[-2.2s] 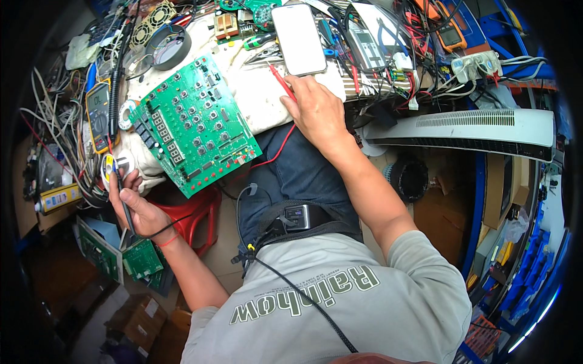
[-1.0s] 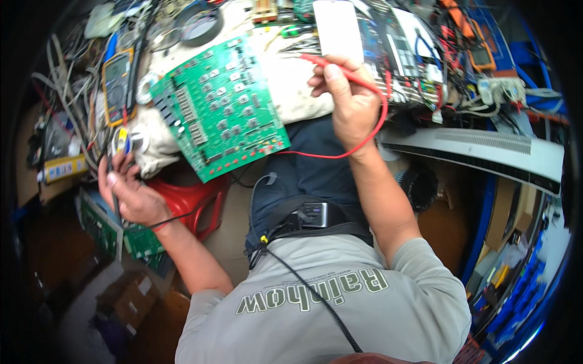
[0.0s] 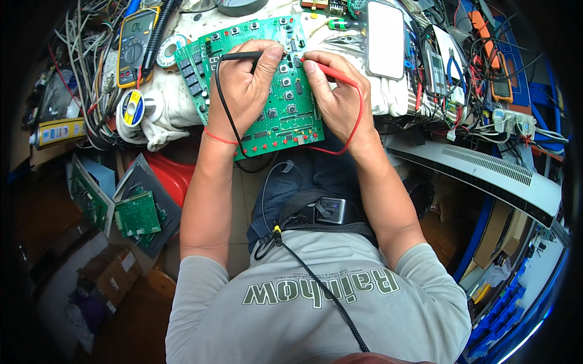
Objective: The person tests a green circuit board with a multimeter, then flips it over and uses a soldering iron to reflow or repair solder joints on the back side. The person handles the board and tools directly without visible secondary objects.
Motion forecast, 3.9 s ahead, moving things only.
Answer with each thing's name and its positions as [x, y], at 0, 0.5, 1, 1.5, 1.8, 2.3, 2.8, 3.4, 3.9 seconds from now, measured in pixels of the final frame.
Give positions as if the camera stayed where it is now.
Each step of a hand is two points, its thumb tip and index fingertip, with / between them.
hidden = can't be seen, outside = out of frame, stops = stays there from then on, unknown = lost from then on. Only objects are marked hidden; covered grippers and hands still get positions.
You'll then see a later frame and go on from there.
red multimeter probe: [332, 73] [334, 76] [327, 80] [332, 62] [328, 60] [330, 61] [330, 61] [324, 65] [339, 42]
right hand: [308, 67]/[310, 57] [308, 70]/[311, 59] [306, 73]/[307, 62] [309, 56]/[311, 44] [307, 54]/[308, 44] [306, 57]/[310, 45] [306, 57]/[310, 45] [303, 60]/[305, 49] [319, 35]/[313, 34]

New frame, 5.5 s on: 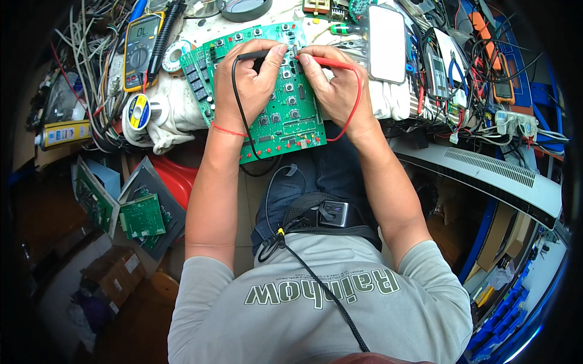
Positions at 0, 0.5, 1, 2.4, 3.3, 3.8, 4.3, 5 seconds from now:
red multimeter probe: [328, 62] [327, 62] [328, 64] [338, 57] [330, 64] [338, 56] [336, 55] [340, 48]
right hand: [303, 62]/[307, 54] [304, 60]/[307, 53] [305, 60]/[307, 54] [313, 52]/[313, 45] [305, 59]/[307, 49] [315, 51]/[313, 45] [312, 52]/[313, 46] [317, 45]/[316, 40]

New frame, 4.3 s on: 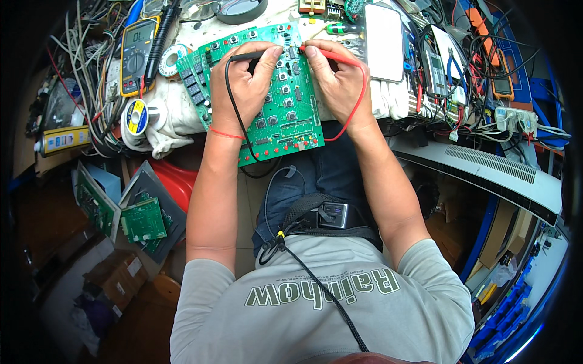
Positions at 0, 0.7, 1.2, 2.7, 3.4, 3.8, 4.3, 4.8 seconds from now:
red multimeter probe: [332, 56] [336, 48] [329, 76] [325, 48] [299, 36] [299, 35] [336, 43] [337, 47]
right hand: [308, 53]/[309, 46] [312, 45]/[311, 40] [307, 71]/[310, 57] [302, 50]/[305, 41] [291, 44]/[299, 38] [290, 45]/[297, 37] [316, 42]/[314, 39] [315, 44]/[311, 41]

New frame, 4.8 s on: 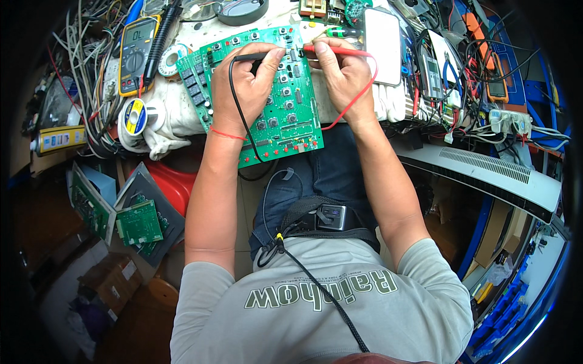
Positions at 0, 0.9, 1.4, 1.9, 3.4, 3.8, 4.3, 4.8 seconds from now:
red multimeter probe: [337, 50] [334, 59] [328, 65] stops
right hand: [315, 47]/[311, 44] [311, 55]/[310, 50] [303, 66]/[305, 57] [305, 64]/[306, 57] stops

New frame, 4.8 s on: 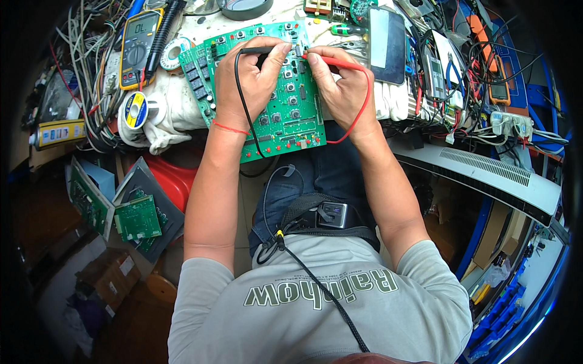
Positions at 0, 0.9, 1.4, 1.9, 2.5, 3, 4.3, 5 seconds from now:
red multimeter probe: [334, 61] [342, 54] [339, 55] [339, 53] [329, 51] [309, 38] [186, 171] [69, 210]
black multimeter probe: [260, 50] [260, 51] [260, 51] [261, 51] [262, 51] [262, 51] [168, 240] [66, 231]
right hand: [311, 58]/[312, 51] [318, 48]/[318, 43] [316, 50]/[316, 45] [317, 49]/[318, 45] [305, 50]/[310, 42] [298, 45]/[304, 38] [202, 206]/[209, 196] [257, 189]/[228, 177]

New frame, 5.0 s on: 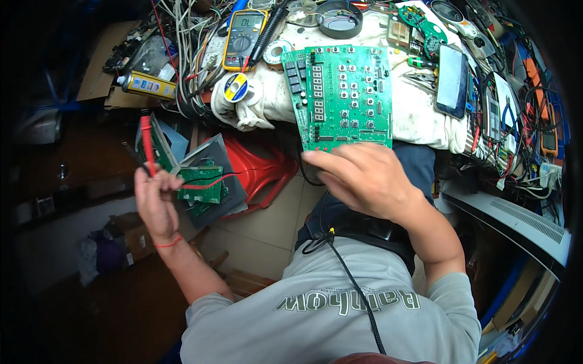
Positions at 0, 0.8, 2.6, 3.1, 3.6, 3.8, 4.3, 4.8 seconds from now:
green circuit board with buttons and digit display: [349, 98] [349, 98] [349, 99] [349, 100] [354, 96] [375, 90] [420, 91] [420, 91]
left hand: [158, 169]/[160, 161] [252, 5]/[240, 7] [307, 40]/[308, 34] [293, 31]/[303, 27] [308, 30]/[316, 19] [322, 15]/[330, 8] [412, 17]/outside [384, 129]/[384, 93]
right hand: [327, 175]/[309, 154] [397, 198]/[398, 188] [388, 126]/[385, 109] [384, 125]/[385, 105] [387, 123]/[394, 103] [367, 177]/[390, 112] [408, 136]/[433, 103] [415, 131]/[426, 104]

